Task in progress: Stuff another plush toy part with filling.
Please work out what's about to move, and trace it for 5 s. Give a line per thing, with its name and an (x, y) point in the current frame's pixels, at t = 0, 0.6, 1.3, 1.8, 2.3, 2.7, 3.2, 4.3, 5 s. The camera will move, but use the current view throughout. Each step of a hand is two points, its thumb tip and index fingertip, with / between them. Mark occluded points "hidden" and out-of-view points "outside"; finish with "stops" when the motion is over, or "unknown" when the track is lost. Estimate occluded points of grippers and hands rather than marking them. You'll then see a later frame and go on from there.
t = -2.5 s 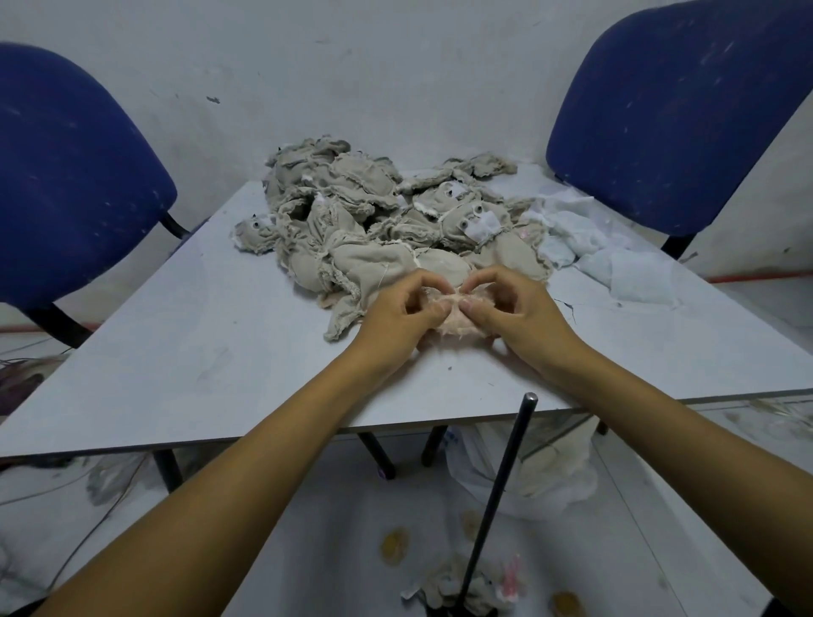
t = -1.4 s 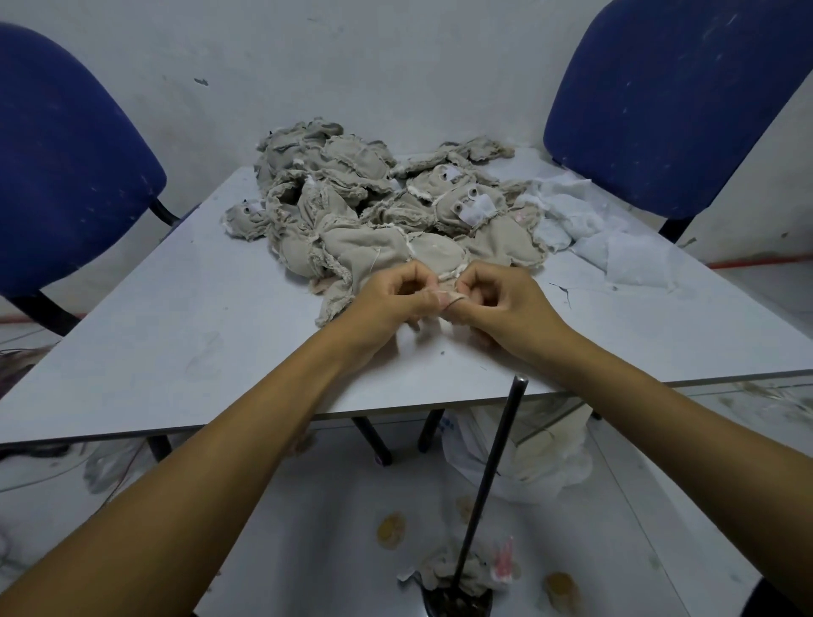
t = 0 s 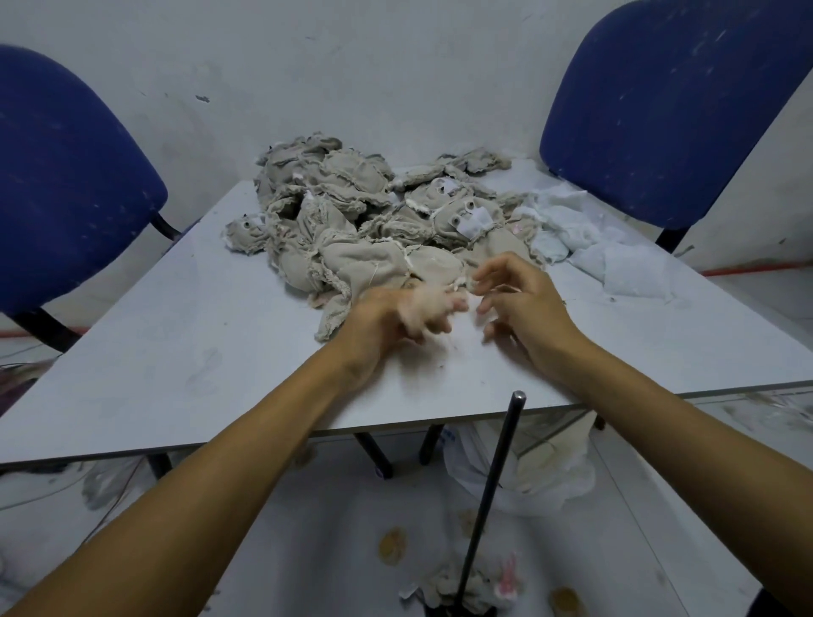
small tan furry plush piece: (427, 308) (476, 391) stops
small tan furry plush piece: hidden (445, 312) (437, 316) (452, 311) (457, 300) (452, 287) (480, 287) (412, 505) (412, 505)
small tan furry plush piece: hidden (447, 342) (447, 342) (447, 342) (447, 342) (447, 342) (447, 342) (453, 319) (465, 313)
left hand: (416, 297)/(450, 306) (443, 314)/(447, 303) (426, 296)/(428, 300) (449, 318)/(439, 308) (455, 287)/(444, 304) (455, 290)/(444, 298) (473, 303)/(457, 286) (444, 319)/(446, 297) (456, 327)/(454, 306)
right hand: (494, 313)/(471, 283) (453, 311)/(442, 290) (441, 304)/(435, 305) (454, 288)/(467, 312) (461, 286)/(476, 303) (463, 283)/(476, 303) (475, 287)/(480, 275) (452, 311)/(456, 306) (463, 287)/(461, 299)

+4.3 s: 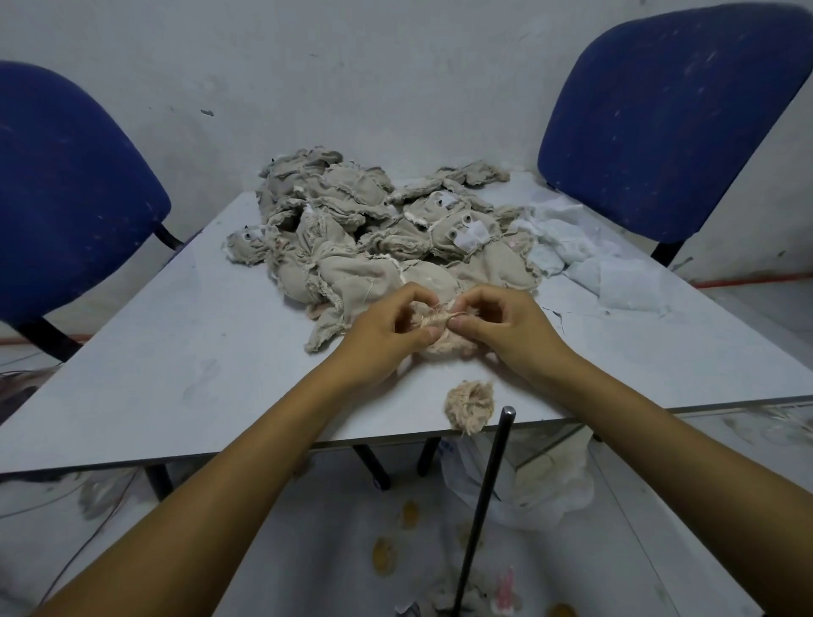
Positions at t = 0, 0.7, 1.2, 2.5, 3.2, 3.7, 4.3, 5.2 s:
small tan plush piece with orange patch: hidden hidden hidden hidden hidden (470, 324) (470, 324) (508, 332)
grey plush toy skin with pink horn: (429, 276) (429, 276) (429, 276) (429, 276) (426, 280) (470, 279) (439, 257) (438, 303)
left hand: (440, 331)/(441, 309) (451, 339)/(449, 318) (459, 356)/(456, 341) (446, 317)/(444, 311) (443, 300)/(468, 351) (432, 320)/(432, 272) (448, 302)/(411, 224) (403, 324)/(414, 288)
right hand: (447, 323)/(451, 318) (458, 300)/(456, 311) (453, 312)/(452, 321) (456, 324)/(469, 320) (452, 330)/(427, 285) (514, 278)/(497, 290) (481, 232)/(461, 253) (470, 307)/(491, 323)

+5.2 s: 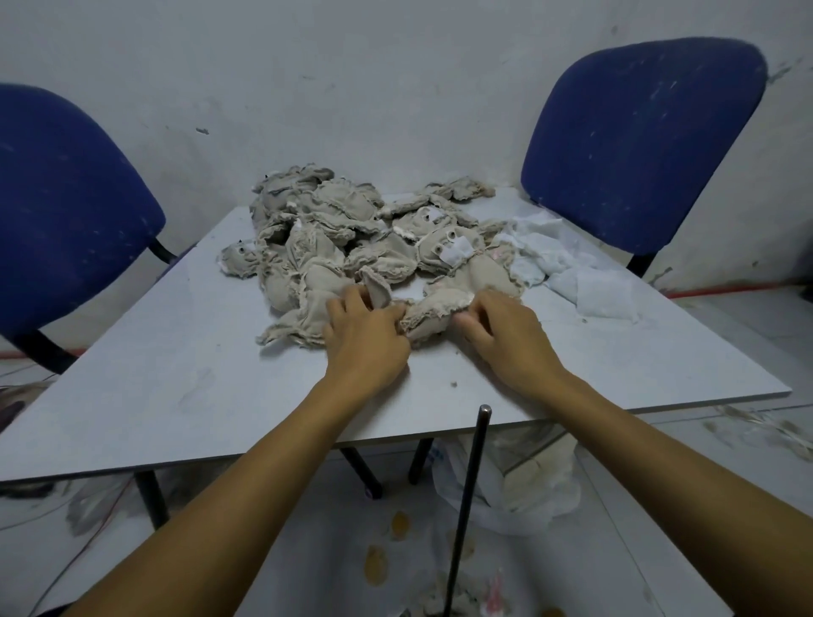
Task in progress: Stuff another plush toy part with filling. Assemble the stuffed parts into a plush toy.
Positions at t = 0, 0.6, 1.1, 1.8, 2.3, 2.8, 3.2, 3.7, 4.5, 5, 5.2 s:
small tan plush piece with orange patch: (478, 335) (500, 340) (464, 328) (439, 331) (429, 330) (423, 328) hidden hidden hidden hidden hidden
grey plush toy skin with pink horn: (423, 312) (373, 293) (373, 293) (373, 293) (373, 293) (373, 293) (429, 344) (416, 346) (450, 381) (454, 368) (458, 365)
left hand: (391, 333)/(402, 298) (475, 336)/(474, 327) (458, 320)/(455, 324) (444, 291)/(434, 314) (438, 301)/(421, 314) (431, 310)/(433, 307) (430, 306)/(434, 308) (387, 308)/(414, 301) (437, 355)/(444, 338) (452, 344)/(460, 321) (443, 332)/(456, 322)
right hand: (455, 316)/(474, 330) (473, 296)/(468, 314) (455, 333)/(446, 306) (444, 312)/(446, 315) (451, 317)/(459, 324) (443, 331)/(447, 304) (460, 359)/(457, 353) (439, 339)/(439, 329) (452, 339)/(443, 327) (475, 313)/(469, 307) (462, 310)/(455, 308)

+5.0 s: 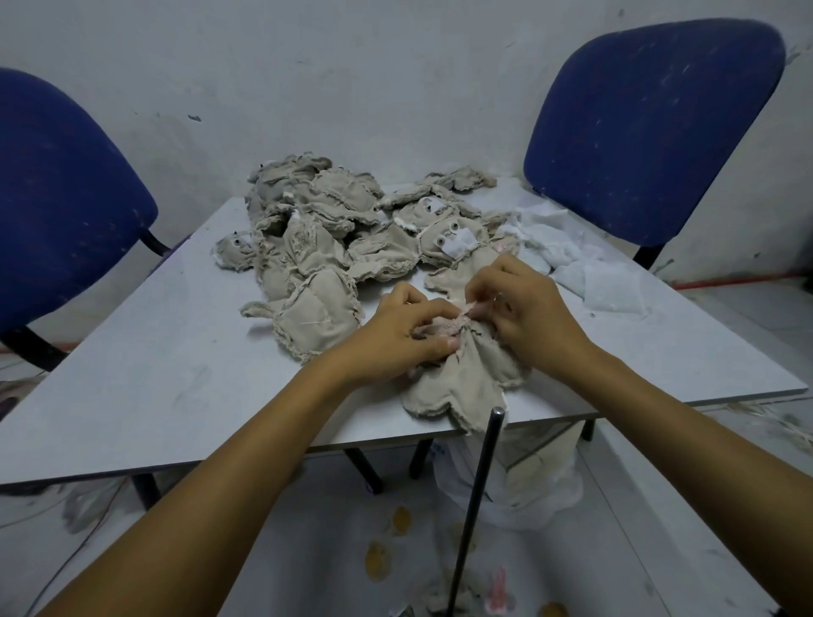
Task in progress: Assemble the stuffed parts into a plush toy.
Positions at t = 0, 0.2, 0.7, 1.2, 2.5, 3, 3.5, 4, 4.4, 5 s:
grey plush toy skin with pink horn: (462, 366) (467, 364) (460, 357) (445, 356) (483, 437) (520, 365) (468, 347) (487, 354) (493, 349) (485, 452)
left hand: (458, 340)/(466, 316) (449, 328)/(462, 317) (444, 323)/(442, 333) (437, 303)/(425, 336) (469, 472)/(459, 456) (492, 383)/(476, 369) (454, 320)/(456, 325) (478, 345)/(466, 343) (462, 346)/(442, 345) (464, 496)/(446, 507)
right hand: (481, 307)/(475, 302) (468, 305)/(460, 302) (457, 317)/(445, 299) (436, 378)/(444, 366) (486, 452)/(503, 441) (525, 375)/(533, 376) (478, 310)/(463, 335) (484, 318)/(499, 337) (510, 360)/(516, 363) (485, 502)/(483, 485)

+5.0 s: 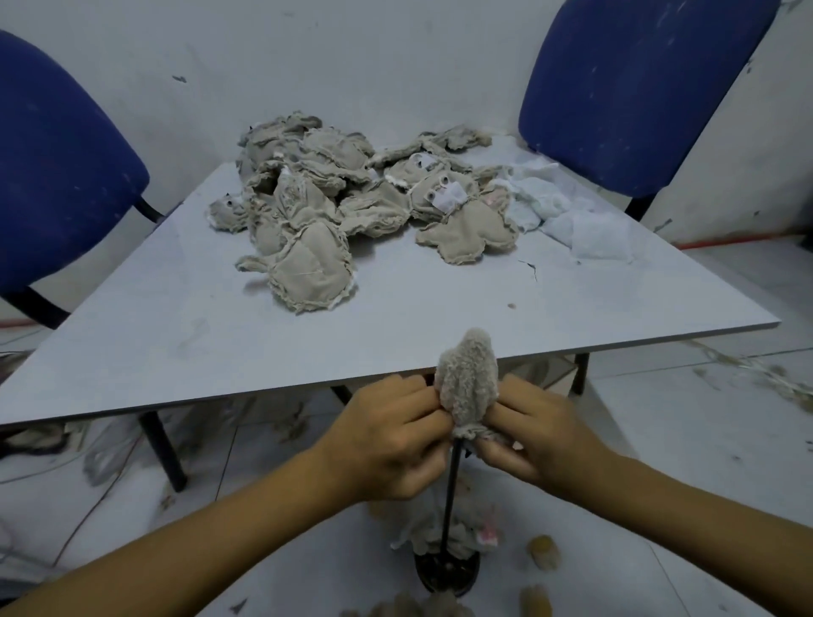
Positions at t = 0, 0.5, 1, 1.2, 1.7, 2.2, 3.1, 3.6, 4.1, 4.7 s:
grey plush toy skin with pink horn: (467, 382) (492, 342) (484, 255) (477, 247) (420, 246) (452, 269) (445, 308) (455, 279) (439, 299) (436, 279)
left hand: (448, 420)/(432, 432) (440, 376)/(432, 378) (464, 267)/(454, 266) (464, 251)/(454, 259) (408, 250)/(398, 249) (462, 285)/(442, 295) (442, 304)/(440, 317) (441, 288)/(449, 298) (423, 290)/(409, 304) (444, 293)/(425, 267)
right hand: (470, 429)/(469, 416) (500, 415)/(475, 370) (496, 279)/(493, 278) (480, 252)/(501, 263) (434, 294)/(426, 275) (457, 283)/(474, 302) (450, 295)/(470, 313) (463, 295)/(482, 309) (433, 312)/(445, 326) (490, 255)/(494, 246)

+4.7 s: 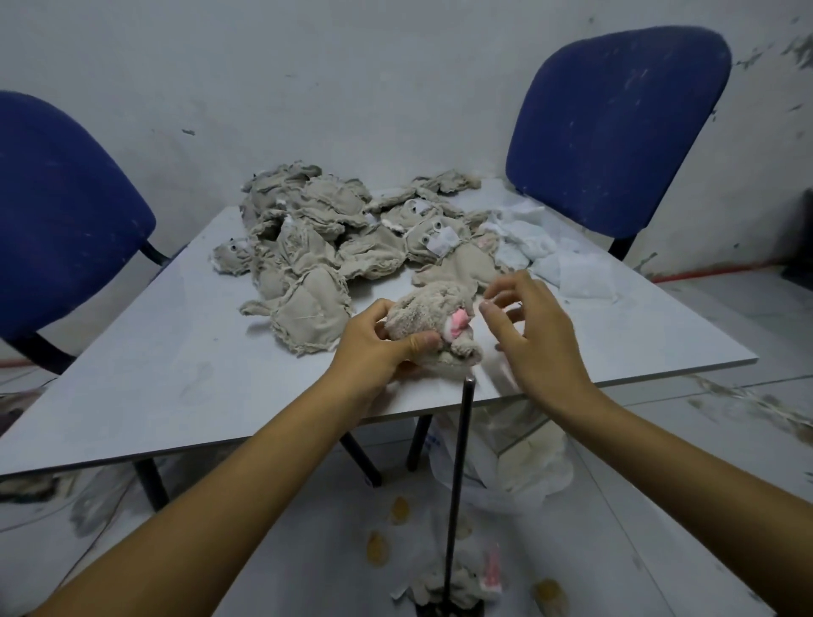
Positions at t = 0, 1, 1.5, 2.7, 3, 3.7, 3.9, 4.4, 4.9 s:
grey plush toy skin with pink horn: (432, 324) (441, 307) (474, 332) (446, 321) (453, 356) (476, 407) (485, 407) (495, 393) (481, 391)
left hand: (440, 338)/(422, 312) (414, 317)/(393, 298) (464, 318)/(462, 301) (419, 375)/(425, 336) (394, 396)/(422, 379) (478, 455)/(485, 405) (461, 455)/(471, 409) (492, 424)/(490, 373) (472, 390)/(462, 397)
right hand: (483, 302)/(485, 293) (512, 284)/(540, 253) (470, 324)/(486, 282) (470, 337)/(482, 342) (495, 371)/(498, 370) (463, 453)/(460, 442) (490, 448)/(475, 429) (501, 415)/(512, 389) (492, 406)/(502, 400)

